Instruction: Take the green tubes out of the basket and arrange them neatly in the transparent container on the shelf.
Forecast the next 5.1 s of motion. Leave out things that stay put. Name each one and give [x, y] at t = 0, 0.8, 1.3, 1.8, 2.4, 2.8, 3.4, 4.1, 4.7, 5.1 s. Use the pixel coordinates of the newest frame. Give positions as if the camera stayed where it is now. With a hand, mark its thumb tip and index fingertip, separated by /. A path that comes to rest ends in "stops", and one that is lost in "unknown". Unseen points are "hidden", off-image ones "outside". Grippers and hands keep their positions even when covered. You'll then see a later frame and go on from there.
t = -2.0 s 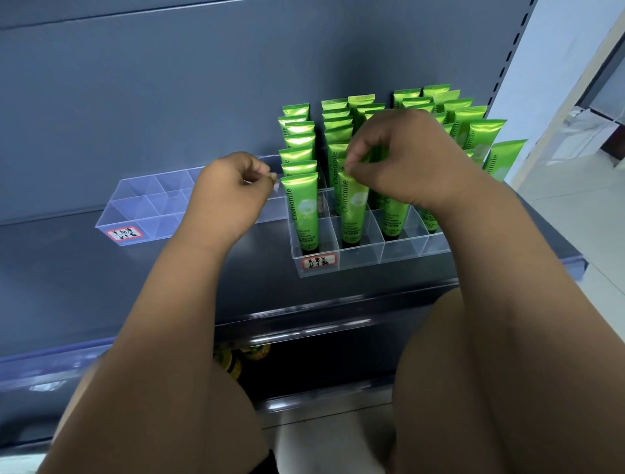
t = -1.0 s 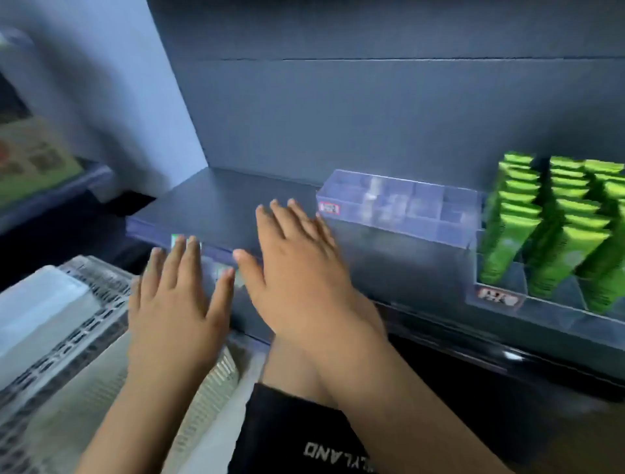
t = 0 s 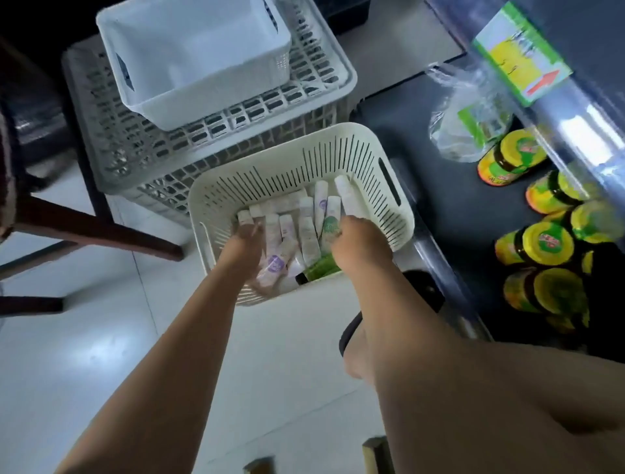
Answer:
green tube with black cap: [318, 270] [322, 258] [292, 237] [285, 181] hidden hidden hidden hidden hidden hidden
green tube with black cap: hidden [332, 272] [317, 264] [332, 146] hidden hidden hidden hidden hidden hidden
left hand: [260, 225]/[262, 231] [308, 268]/[302, 268] [277, 237]/[271, 229] [298, 220]/[306, 204] unknown
right hand: [338, 235]/[342, 232] [343, 251]/[347, 255] [330, 262]/[338, 252] [341, 203]/[340, 179] unknown

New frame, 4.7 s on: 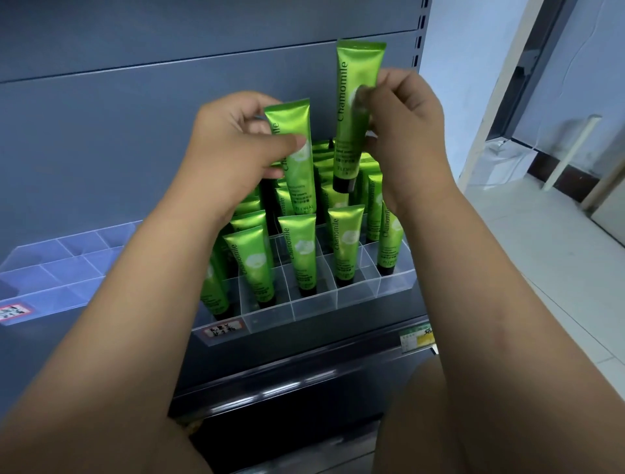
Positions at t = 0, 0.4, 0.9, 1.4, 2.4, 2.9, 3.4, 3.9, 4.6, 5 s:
green tube with black cap: [297, 161] [295, 178] [293, 191] [298, 201] [302, 207] [299, 207] [299, 206] [298, 209] [301, 211] [313, 212]
green tube with black cap: [353, 114] [335, 137] [326, 167] [324, 188] [329, 205] stops
left hand: [304, 140]/[294, 118] [299, 146]/[298, 144] [291, 165]/[296, 164] [298, 186]/[296, 185] [297, 205]/[292, 201] [293, 208]/[300, 198] [296, 207]/[302, 197] [286, 201]/[308, 197] [295, 197]/[316, 196] [300, 206]/[315, 199]
right hand: [362, 101]/[363, 95] [345, 123]/[347, 112] [337, 142]/[334, 131] [334, 155]/[328, 155] [352, 181]/[335, 184] [358, 185]/[335, 184] [354, 187]/[336, 190] [351, 187]/[334, 190] [346, 186]/[332, 190] [344, 186]/[331, 189]

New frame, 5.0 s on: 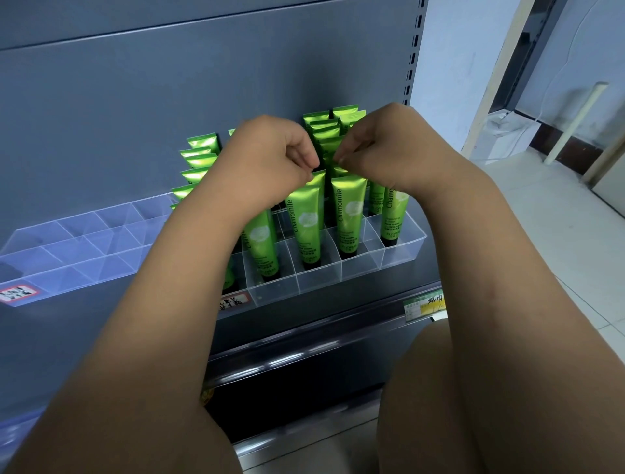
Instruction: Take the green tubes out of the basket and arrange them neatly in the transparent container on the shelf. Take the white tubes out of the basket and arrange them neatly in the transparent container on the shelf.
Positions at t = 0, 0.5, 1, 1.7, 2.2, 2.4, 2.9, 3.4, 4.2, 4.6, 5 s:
green tube with black cap: [316, 180] [311, 179] [311, 181] [303, 179] [303, 181] [299, 178] [288, 182] hidden hidden hidden hidden
left hand: [302, 177]/[318, 168] [300, 173]/[314, 172] [300, 178]/[309, 173] [290, 174]/[301, 174] [292, 176]/[301, 175] [289, 165]/[296, 164] [120, 187]/[67, 148] unknown
right hand: [347, 154]/[334, 158] [336, 150]/[328, 156] [322, 161]/[308, 165] [317, 162]/[306, 167] [313, 163]/[303, 168] [307, 152]/[296, 155] [144, 178]/[163, 130] outside outside unknown

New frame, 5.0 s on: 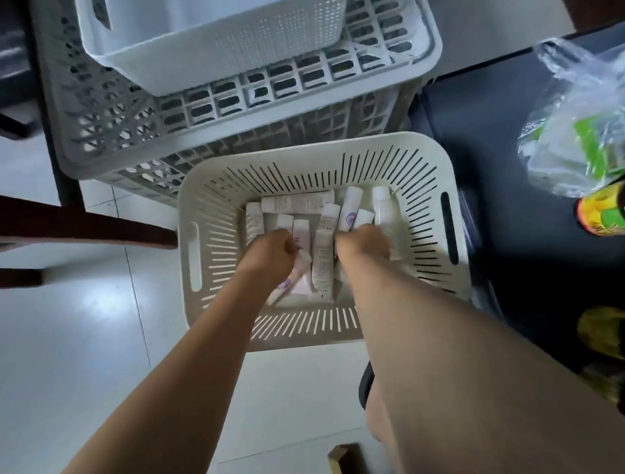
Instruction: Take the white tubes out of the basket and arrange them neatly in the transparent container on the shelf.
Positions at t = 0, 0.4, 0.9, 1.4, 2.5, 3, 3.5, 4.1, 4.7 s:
white tube with purple label: [291, 276] [285, 278] [276, 184] hidden hidden hidden hidden hidden hidden
white tube with purple label: [350, 210] [349, 207] [349, 183] hidden hidden hidden hidden hidden hidden
left hand: [292, 254]/[295, 252] [303, 264]/[295, 248] [258, 194]/[267, 201] unknown
right hand: [345, 231]/[346, 238] [346, 229]/[351, 232] [368, 193]/[372, 193] unknown

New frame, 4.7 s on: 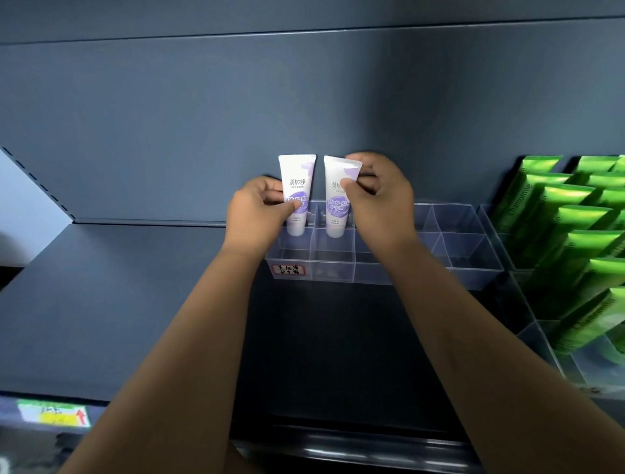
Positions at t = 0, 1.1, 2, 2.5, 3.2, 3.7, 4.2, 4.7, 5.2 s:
white tube with purple label: [297, 193] [288, 192] [289, 195] [292, 195] [290, 194] [289, 195] [295, 178] stops
white tube with purple label: [339, 195] [336, 195] [334, 196] [337, 195] [337, 195] [335, 195] [338, 181] stops
left hand: [296, 205]/[289, 197] [286, 205]/[281, 197] [288, 219]/[284, 202] [291, 218]/[284, 202] [289, 221]/[285, 203] [290, 217]/[286, 207] [246, 218]/[213, 197] unknown
right hand: [349, 182]/[350, 163] [349, 179]/[349, 154] [346, 178]/[344, 162] [346, 177]/[350, 154] [347, 184]/[351, 153] [354, 185]/[347, 156] [260, 214]/[277, 164] unknown

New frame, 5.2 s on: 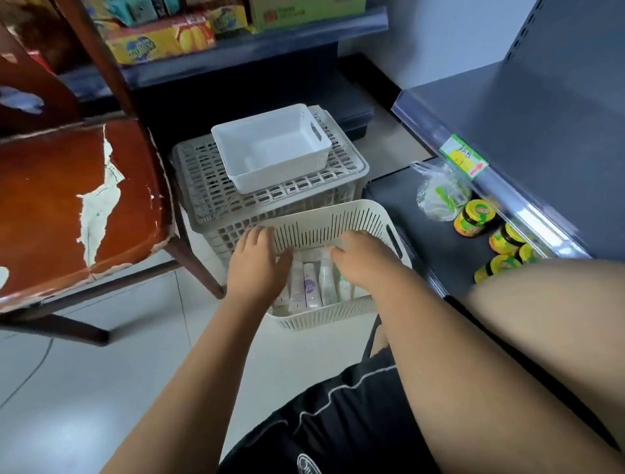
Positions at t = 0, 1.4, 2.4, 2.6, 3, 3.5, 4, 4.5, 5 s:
white tube with purple label: [311, 285] [303, 273] [307, 262] [310, 261] [341, 217] [542, 110] outside outside outside
white tube with purple label: [297, 288] hidden [322, 266] [327, 258] [373, 207] outside hidden outside outside
left hand: [290, 246]/[270, 229] [299, 288]/[296, 280] [300, 275]/[296, 271] [307, 260]/[304, 257] [337, 207]/[332, 205] [551, 83]/[564, 62] outside outside outside

